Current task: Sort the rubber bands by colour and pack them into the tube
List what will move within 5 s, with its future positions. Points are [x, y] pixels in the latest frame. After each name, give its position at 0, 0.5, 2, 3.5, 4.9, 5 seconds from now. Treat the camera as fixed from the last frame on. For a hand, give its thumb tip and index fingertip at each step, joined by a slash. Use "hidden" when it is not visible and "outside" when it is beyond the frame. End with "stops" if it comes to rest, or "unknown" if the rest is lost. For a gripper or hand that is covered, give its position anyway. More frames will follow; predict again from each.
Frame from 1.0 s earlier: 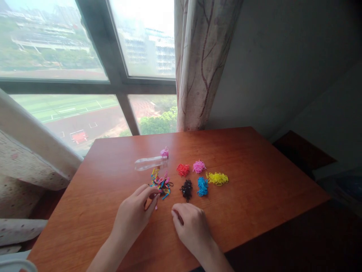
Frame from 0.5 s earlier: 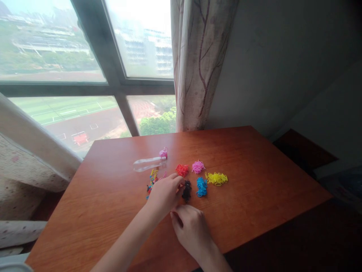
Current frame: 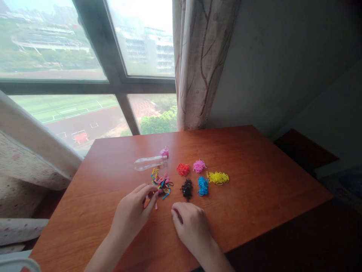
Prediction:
pink rubber band: [156, 206] [156, 207] [200, 166] hidden hidden hidden
left hand: [157, 194]/[158, 194] [152, 203]/[155, 202] [153, 203]/[155, 204] [152, 203]/[154, 201] [154, 198]/[156, 197] [153, 199]/[155, 199]
right hand: [176, 212]/[174, 216] [162, 212]/[162, 212] [203, 167]/[202, 168] [169, 205]/[167, 207] [171, 208]/[167, 212] [171, 209]/[167, 212]

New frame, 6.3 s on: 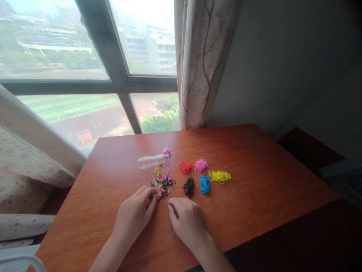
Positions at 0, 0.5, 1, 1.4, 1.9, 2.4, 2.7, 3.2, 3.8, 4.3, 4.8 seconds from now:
red rubber band: [158, 194] [160, 195] [183, 165] hidden hidden hidden hidden hidden hidden hidden hidden
black rubber band: hidden hidden hidden hidden [159, 200] [159, 200] [159, 200] [161, 200] [169, 198] [188, 188] hidden
left hand: [156, 195]/[157, 196] [157, 197]/[158, 199] [178, 169]/[180, 170] [178, 169]/[180, 170] [149, 190]/[151, 188] [150, 198]/[151, 199] [151, 200]/[153, 200] stops
right hand: [174, 206]/[170, 210] [174, 206]/[171, 211] [173, 209]/[168, 211] [173, 210]/[169, 212] [174, 208]/[169, 209] [172, 206]/[167, 205] [170, 204]/[166, 200] [163, 206]/[164, 203] [176, 201]/[172, 205] [194, 188]/[190, 190] [192, 194]/[187, 196]

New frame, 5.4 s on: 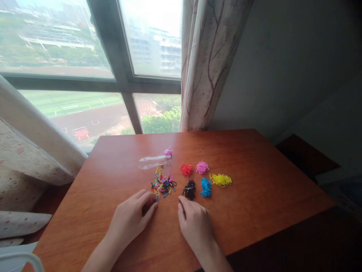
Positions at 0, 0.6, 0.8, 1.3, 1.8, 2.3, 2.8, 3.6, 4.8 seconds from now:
blue rubber band: [157, 199] [157, 200] [157, 200] [187, 188] [208, 179] hidden hidden hidden hidden
left hand: [154, 203]/[155, 203] [153, 203]/[154, 204] [152, 203]/[153, 205] [177, 191]/[179, 193] [201, 180]/[202, 181] [156, 179]/[157, 176] [156, 179]/[159, 171] [155, 188]/[157, 187] [152, 201]/[154, 201]
right hand: [183, 205]/[178, 200] [182, 207]/[176, 204] [182, 207]/[176, 204] [182, 208]/[177, 212] [181, 209]/[178, 213] [180, 209]/[175, 206] [173, 204]/[176, 186] [168, 204]/[171, 186] [171, 195]/[168, 196]

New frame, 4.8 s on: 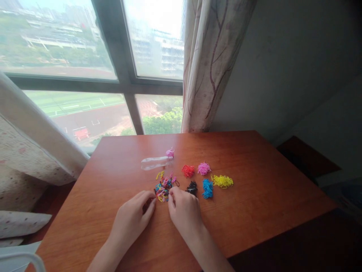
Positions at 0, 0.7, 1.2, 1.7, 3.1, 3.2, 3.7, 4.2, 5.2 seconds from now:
red rubber band: hidden hidden hidden hidden hidden hidden hidden [165, 204] [185, 180]
left hand: [155, 201]/[156, 202] [155, 201]/[156, 201] [155, 201]/[156, 202] [155, 201]/[157, 202] [158, 202]/[157, 204] [156, 203]/[156, 205] [152, 204]/[151, 206] [162, 205]/[163, 206] [160, 205]/[162, 208]
right hand: [173, 196]/[170, 197] [218, 193]/[216, 196] [196, 191]/[193, 194] [197, 190]/[193, 193] [176, 212]/[173, 215] [176, 212]/[173, 216] [176, 212]/[174, 216] [170, 208]/[166, 203] [187, 185]/[184, 186]

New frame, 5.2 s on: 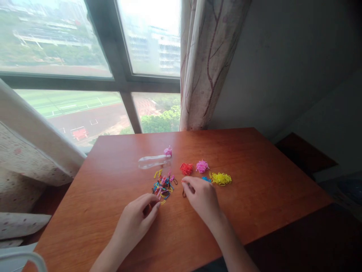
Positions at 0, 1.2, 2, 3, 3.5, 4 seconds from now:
yellow rubber band: [163, 202] [166, 201] [224, 175] hidden hidden hidden
left hand: [158, 204]/[160, 206] [159, 204]/[163, 206] [219, 175]/[221, 178] [152, 189]/[154, 186] [154, 193]/[156, 193] [153, 194]/[156, 194]
right hand: [185, 183]/[182, 184] [190, 208]/[183, 210] [189, 212]/[186, 217] [178, 207]/[174, 207] [170, 201]/[168, 197] [177, 199]/[175, 203]

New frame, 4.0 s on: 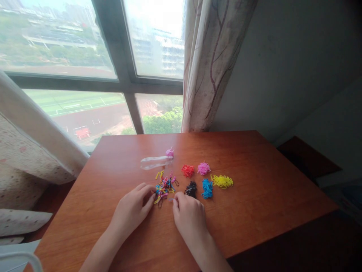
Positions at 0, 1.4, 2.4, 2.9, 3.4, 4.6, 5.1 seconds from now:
blue rubber band: [172, 200] [206, 197] hidden hidden hidden hidden hidden
black rubber band: hidden hidden [162, 193] [189, 191] hidden hidden hidden
left hand: [154, 195]/[157, 195] [155, 195]/[155, 196] [160, 196]/[161, 198] [184, 198]/[186, 200] [165, 194]/[165, 196] [152, 196]/[155, 193] [154, 203]/[156, 204]
right hand: [178, 200]/[176, 205] [208, 201]/[206, 204] [179, 215]/[176, 220] [190, 221]/[183, 224] [186, 214]/[181, 216] [171, 182]/[167, 182] [169, 199]/[167, 199]

